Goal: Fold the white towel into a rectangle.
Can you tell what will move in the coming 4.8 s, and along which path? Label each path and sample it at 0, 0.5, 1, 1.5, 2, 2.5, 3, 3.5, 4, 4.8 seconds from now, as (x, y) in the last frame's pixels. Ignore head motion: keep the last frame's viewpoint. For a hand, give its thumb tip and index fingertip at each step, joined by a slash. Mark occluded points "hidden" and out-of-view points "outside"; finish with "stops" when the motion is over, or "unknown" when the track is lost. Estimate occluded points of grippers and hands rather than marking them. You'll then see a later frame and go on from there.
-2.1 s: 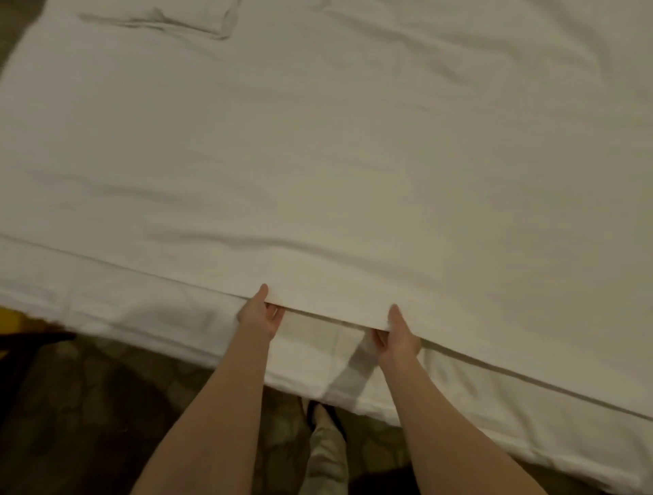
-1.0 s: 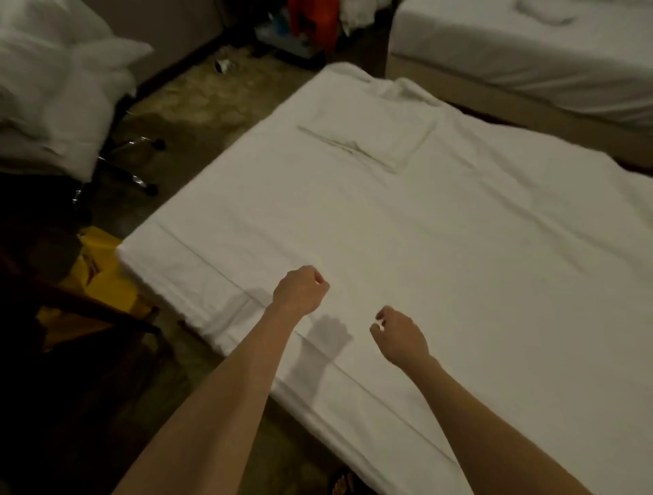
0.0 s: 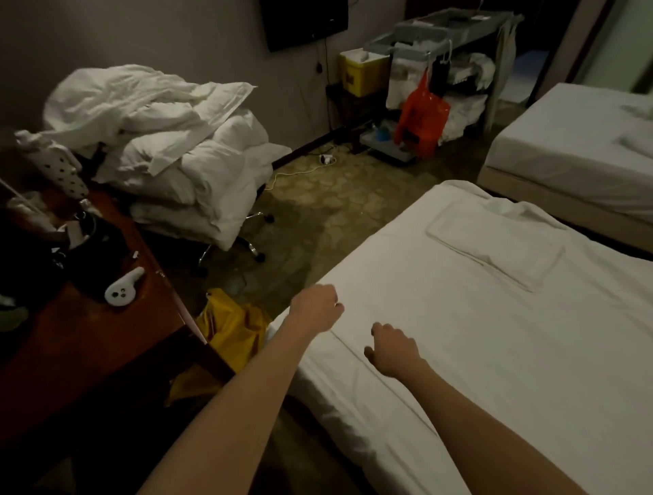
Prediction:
white sheet: (500, 383) (500, 383) (500, 383) (500, 383) (500, 383) (373, 284) (370, 280) (403, 290) (439, 321) (452, 331)
left hand: (341, 298)/(333, 295) (313, 251)/(308, 254) (307, 196)/(303, 202) (295, 271)/(293, 275) (320, 272)/(319, 283) (333, 269)/(332, 280) (325, 242)/(326, 244) (349, 273)/(359, 254) (397, 321)/(412, 299) (360, 319)/(357, 310)
right hand: (365, 343)/(376, 333) (325, 244)/(334, 237) (318, 232)/(329, 228) (319, 261)/(327, 257) (328, 270)/(339, 261) (339, 263)/(350, 259) (339, 255)/(350, 254) (364, 249)/(362, 250) (450, 283)/(452, 291) (418, 330)/(423, 338)

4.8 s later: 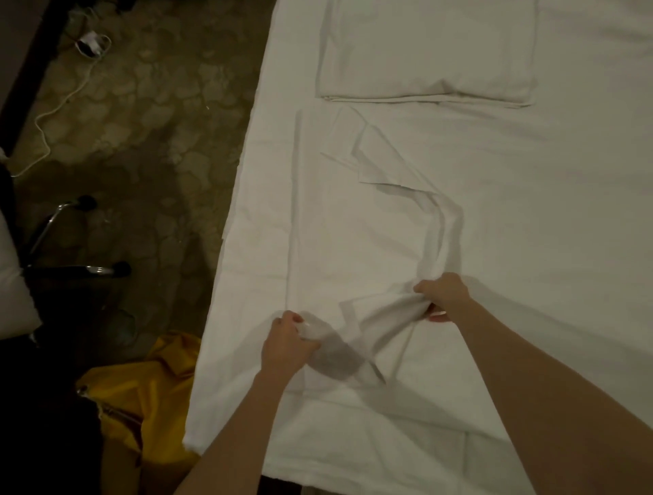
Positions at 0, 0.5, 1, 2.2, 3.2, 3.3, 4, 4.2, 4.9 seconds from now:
white sheet: (469, 265) (465, 266) (478, 261) (482, 273) (454, 290) (451, 292) (445, 295) (442, 295) (435, 288)
left hand: (317, 340)/(302, 320) (357, 413)/(336, 345) (306, 392)/(302, 348) (278, 383)/(288, 355) (337, 229)/(320, 204) (341, 225)/(320, 205) (458, 331)/(432, 333) (446, 323)/(433, 325) (468, 358)/(445, 337)
right hand: (414, 291)/(425, 293) (347, 271)/(342, 237) (398, 308)/(410, 304) (427, 287)/(454, 287) (430, 150)/(456, 128) (389, 166)/(403, 134) (420, 214)/(436, 236) (423, 212)/(435, 225) (467, 170)/(482, 165)

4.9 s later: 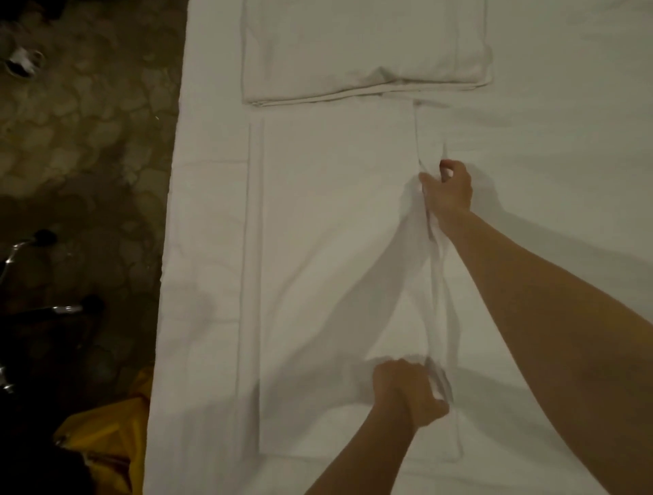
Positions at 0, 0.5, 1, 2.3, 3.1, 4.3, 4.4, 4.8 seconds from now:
white sheet: (418, 286) (411, 288) (413, 311) (373, 312) (590, 358) outside outside outside
left hand: (438, 396)/(414, 369) (309, 357)/(300, 342) (257, 393)/(253, 386) (265, 373)/(262, 366) (557, 475)/(561, 417) (518, 482)/(483, 392) (490, 494)/(497, 429) (492, 456)/(521, 426)
right hand: (420, 174)/(438, 164) (403, 288)/(418, 296) (399, 429)/(417, 421) (243, 311)/(268, 286) (463, 207)/(451, 225) outside outside outside

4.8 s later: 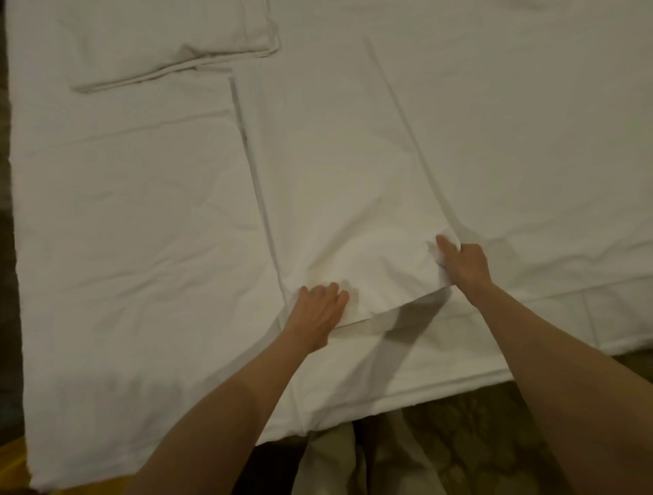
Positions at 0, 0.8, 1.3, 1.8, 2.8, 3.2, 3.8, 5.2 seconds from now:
white sheet: (398, 184) (413, 202) (407, 202) (395, 198) (375, 154) (373, 169) (376, 187) (406, 199)
left hand: (319, 324)/(335, 296) (290, 338)/(301, 324) (299, 350)/(299, 357) (282, 184)/(270, 177) (303, 56)/(297, 69) (268, 77)/(256, 82) (256, 137)/(260, 137) (305, 315)/(304, 309)
right hand: (438, 235)/(442, 255) (453, 248)/(451, 268) (444, 256)/(450, 267) (407, 139)/(415, 146) (377, 36)/(368, 44) (378, 81)/(383, 87) (387, 109)/(392, 117) (413, 319)/(409, 291)

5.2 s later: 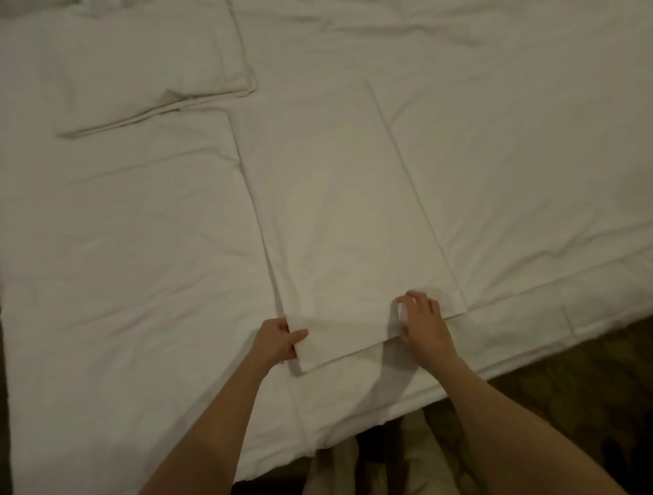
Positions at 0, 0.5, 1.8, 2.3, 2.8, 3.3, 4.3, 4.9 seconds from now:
white sheet: (388, 214) (415, 207) (496, 169) (505, 179) (501, 175) (485, 187) (495, 171) (512, 179)
left hand: (305, 332)/(303, 327) (338, 271)/(339, 274) (439, 238)/(409, 242) (468, 263)/(455, 256) (436, 203)/(437, 213) (397, 105)/(389, 113) (448, 227)/(440, 230) (477, 288)/(464, 286)
right hand: (407, 325)/(400, 299) (282, 241)/(308, 216) (543, 203)/(542, 210) (560, 225)/(559, 229) (548, 182)/(548, 195) (487, 89)/(487, 100) (546, 198)/(552, 211) (597, 264)/(610, 268)

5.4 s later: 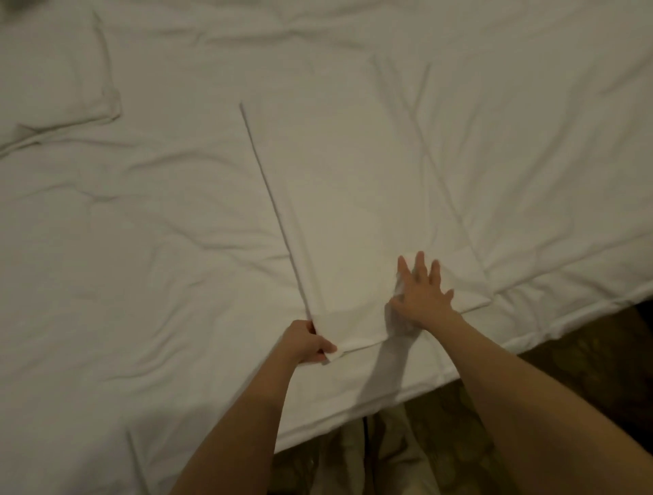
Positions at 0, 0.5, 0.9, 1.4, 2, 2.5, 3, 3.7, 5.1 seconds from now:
white sheet: (377, 209) (373, 203) (376, 202) (300, 234) (168, 265) (165, 275) (233, 226) (324, 200) (340, 219)
left hand: (334, 352)/(327, 342) (294, 234)/(293, 239) (286, 212)/(287, 216) (203, 237)/(206, 239) (63, 279)/(70, 279) (51, 298)/(48, 289) (218, 200)/(202, 179) (257, 253)/(238, 260) (284, 310)/(280, 305)
right hand: (393, 297)/(401, 258) (307, 292)/(321, 277) (312, 270)/(313, 276) (211, 294)/(224, 299) (54, 346)/(71, 349) (26, 315)/(58, 320) (181, 151)/(194, 152) (368, 169)/(377, 185) (450, 283)/(453, 285)

